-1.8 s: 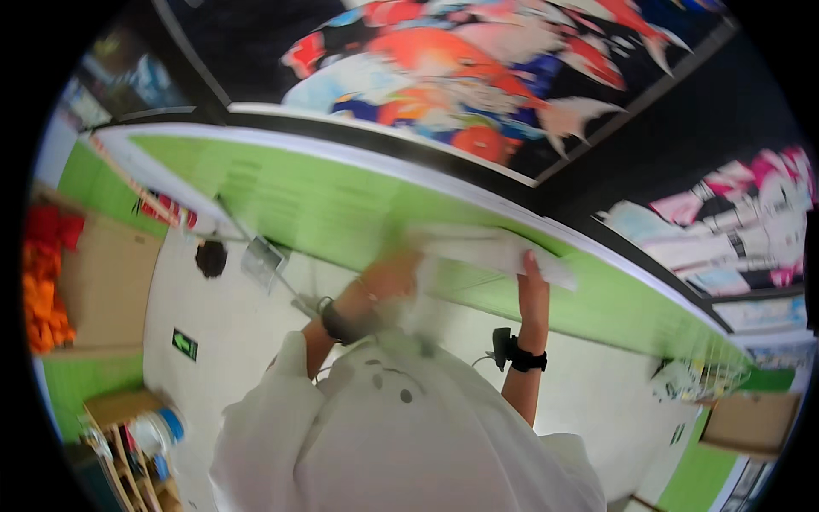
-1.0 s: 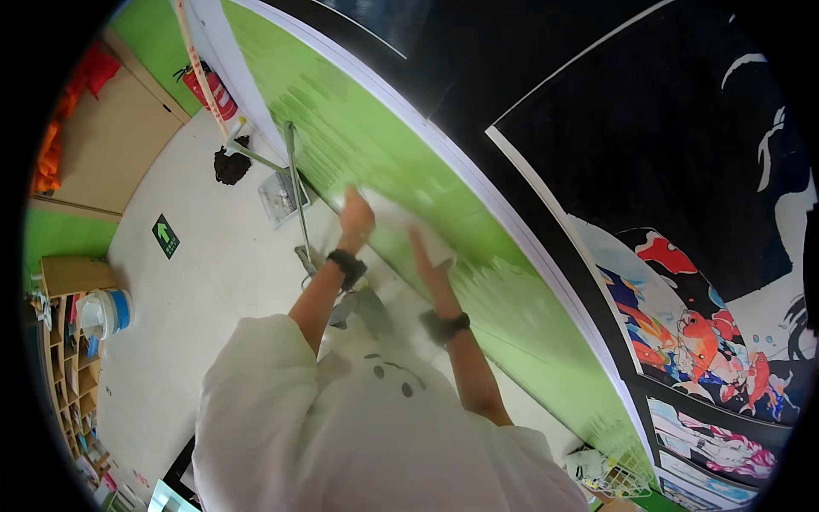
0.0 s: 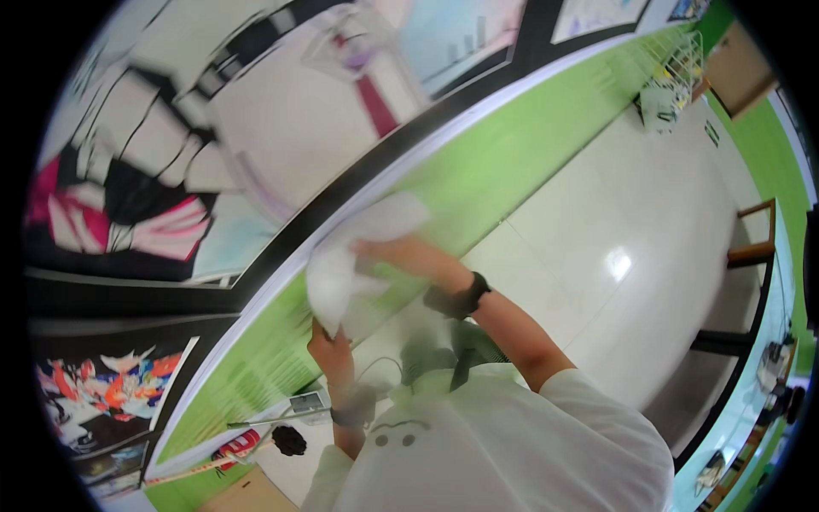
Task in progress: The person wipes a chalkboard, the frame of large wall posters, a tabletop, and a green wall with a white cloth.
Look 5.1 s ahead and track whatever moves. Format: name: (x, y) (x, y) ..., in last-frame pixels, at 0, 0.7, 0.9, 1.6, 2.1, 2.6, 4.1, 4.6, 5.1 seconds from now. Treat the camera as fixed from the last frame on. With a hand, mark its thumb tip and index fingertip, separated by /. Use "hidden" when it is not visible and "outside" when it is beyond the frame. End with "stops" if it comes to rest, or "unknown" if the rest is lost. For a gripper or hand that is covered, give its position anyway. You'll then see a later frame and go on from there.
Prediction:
white cloth: (343, 250) (427, 210) (516, 128) (633, 49) (639, 65) (574, 83) (642, 69) (577, 127) (453, 187)
left hand: (340, 319)/(335, 327) (348, 284)/(340, 278) (432, 201)/(422, 197) (613, 62)/(604, 62) (634, 79)/(624, 74) (528, 136)/(512, 140) (634, 97)/(632, 97) (542, 155)/(546, 153) (370, 256)/(356, 256)
right hand: (351, 241)/(349, 249) (506, 165)/(479, 164) (580, 91)/(563, 96) (655, 39)/(644, 43) (650, 60)/(644, 58) (619, 66)/(597, 72) (656, 56)/(655, 53) (601, 113)/(595, 103) (518, 137)/(514, 151)

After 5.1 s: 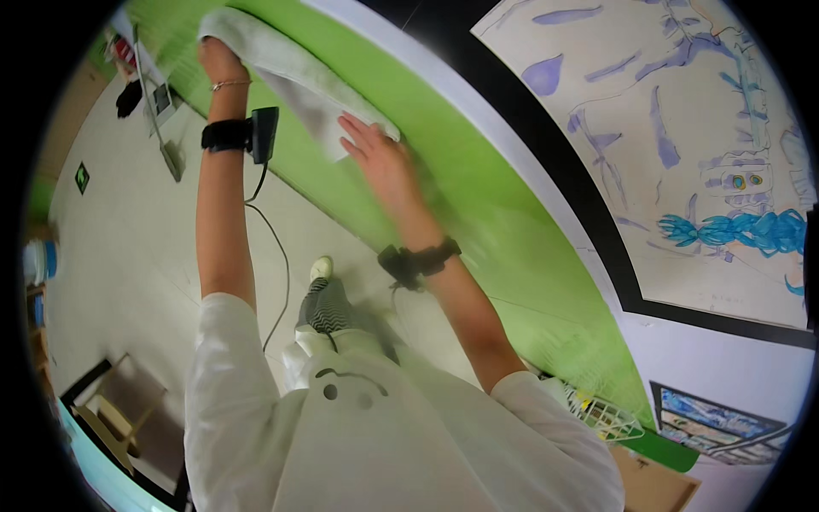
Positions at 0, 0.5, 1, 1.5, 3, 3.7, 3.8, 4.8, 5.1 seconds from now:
white cloth: (301, 77) (370, 165) (548, 291) (604, 346) (616, 397) (641, 412) (639, 410) (612, 376) (605, 377)
left hand: (227, 32)/(233, 26) (333, 105)/(317, 90) (579, 305)/(578, 288) (612, 350)/(615, 340) (628, 400)/(634, 398) (640, 411)/(641, 408) (637, 410)/(638, 406) (612, 380)/(610, 366) (609, 370)/(606, 356)
right hand: (379, 129)/(361, 133) (415, 225)/(414, 214) (543, 329)/(543, 323) (604, 364)/(600, 352) (595, 413)/(593, 407) (648, 416)/(647, 412) (645, 414)/(644, 411) (609, 380)/(609, 377) (607, 388)/(606, 384)

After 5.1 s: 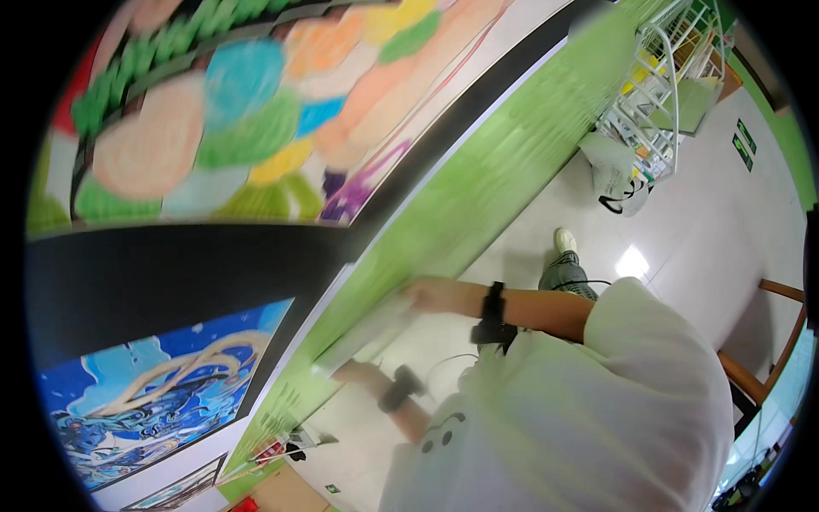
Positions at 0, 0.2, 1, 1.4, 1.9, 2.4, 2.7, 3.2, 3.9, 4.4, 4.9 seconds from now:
white cloth: (365, 330) (459, 241) (357, 222) (313, 297) (560, 114) (598, 53) (457, 199) (346, 322) (492, 166) (589, 76) (584, 155)
left hand: (324, 358)/(318, 346) (412, 277)/(411, 266) (425, 324)/(435, 315) (390, 364)/(399, 346) (493, 229)/(508, 207) (584, 156)/(610, 159) (482, 228)/(502, 205) (328, 358)/(327, 344) (463, 215)/(453, 204) (547, 107)/(548, 112) (581, 164)/(560, 178)
right hand: (410, 302)/(403, 300) (505, 190)/(500, 189) (332, 246)/(340, 211) (306, 330)/(295, 307) (610, 109)/(616, 88) (605, 54)/(583, 56) (471, 221)/(448, 212) (360, 327)/(358, 303) (550, 93)/(529, 103) (624, 31)/(607, 30) (592, 132)/(592, 135)

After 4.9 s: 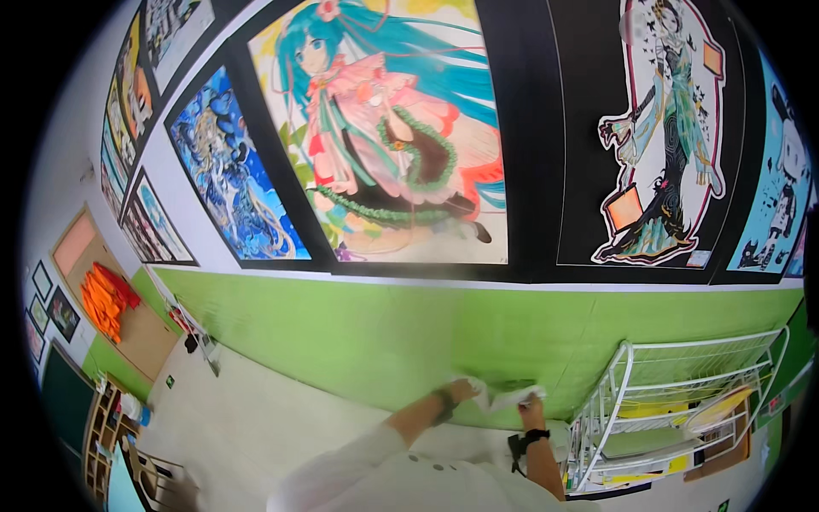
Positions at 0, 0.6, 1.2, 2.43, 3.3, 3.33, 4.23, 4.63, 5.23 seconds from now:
white cloth: (503, 398) (486, 382) (484, 306) (440, 351) (311, 324) (313, 329) (507, 353) (519, 387) (363, 327)
left hand: (485, 394)/(468, 393) (449, 374)/(452, 368) (430, 308)/(436, 299) (397, 349)/(401, 337) (285, 327)/(291, 325) (290, 333)/(296, 334) (466, 373)/(467, 374) (477, 417)/(478, 415) (330, 340)/(334, 336)
right hand: (531, 393)/(529, 396) (544, 381)/(539, 384) (566, 311)/(554, 314) (485, 325)/(489, 324) (313, 310)/(335, 313) (310, 314)/(330, 316) (521, 333)/(541, 328) (534, 356)/(545, 363) (382, 307)/(397, 302)

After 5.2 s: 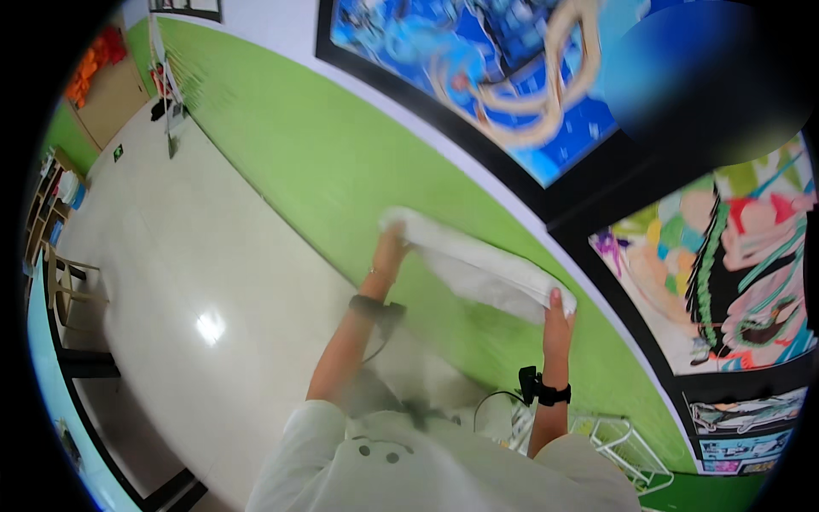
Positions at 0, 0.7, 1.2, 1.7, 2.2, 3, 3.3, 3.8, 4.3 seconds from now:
white cloth: (480, 266) (362, 221) (273, 93) (252, 73) (222, 59) (376, 236) (394, 272) (261, 141) (244, 57)
left hand: (401, 231)/(406, 224) (299, 207)/(304, 209) (243, 82)/(245, 89) (247, 64)/(252, 64) (212, 56)/(221, 53) (339, 241)/(348, 240) (359, 249)/(369, 253) (239, 117)/(243, 126) (220, 58)/(226, 59)
right hand: (552, 294)/(553, 286) (424, 211)/(430, 217) (313, 115)/(316, 118) (273, 84)/(278, 87) (222, 52)/(229, 57) (379, 255)/(382, 251) (421, 292)/(427, 304) (286, 147)/(290, 157) (255, 59)/(264, 56)

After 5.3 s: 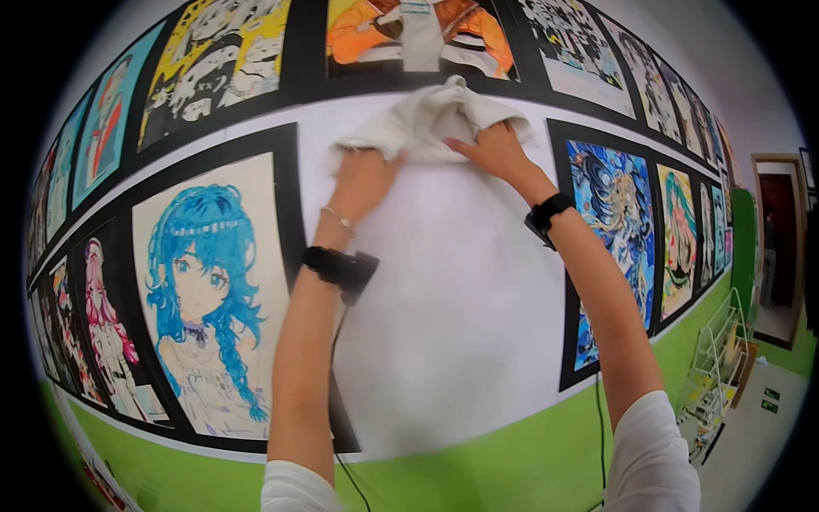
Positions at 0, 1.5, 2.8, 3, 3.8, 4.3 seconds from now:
white cloth: (429, 124) (446, 391) (263, 507) (212, 487) (136, 454) (131, 453)
left hand: (406, 154)/(391, 154) (406, 399)/(400, 396) outside (173, 500)/(178, 496) (121, 438)/(122, 437) (111, 439)/(114, 443)
right hand: (450, 141)/(470, 101) (459, 404)/(470, 378) (313, 483)/(310, 476) (262, 469)/(259, 467) (148, 447)/(142, 447) (149, 451)/(145, 449)

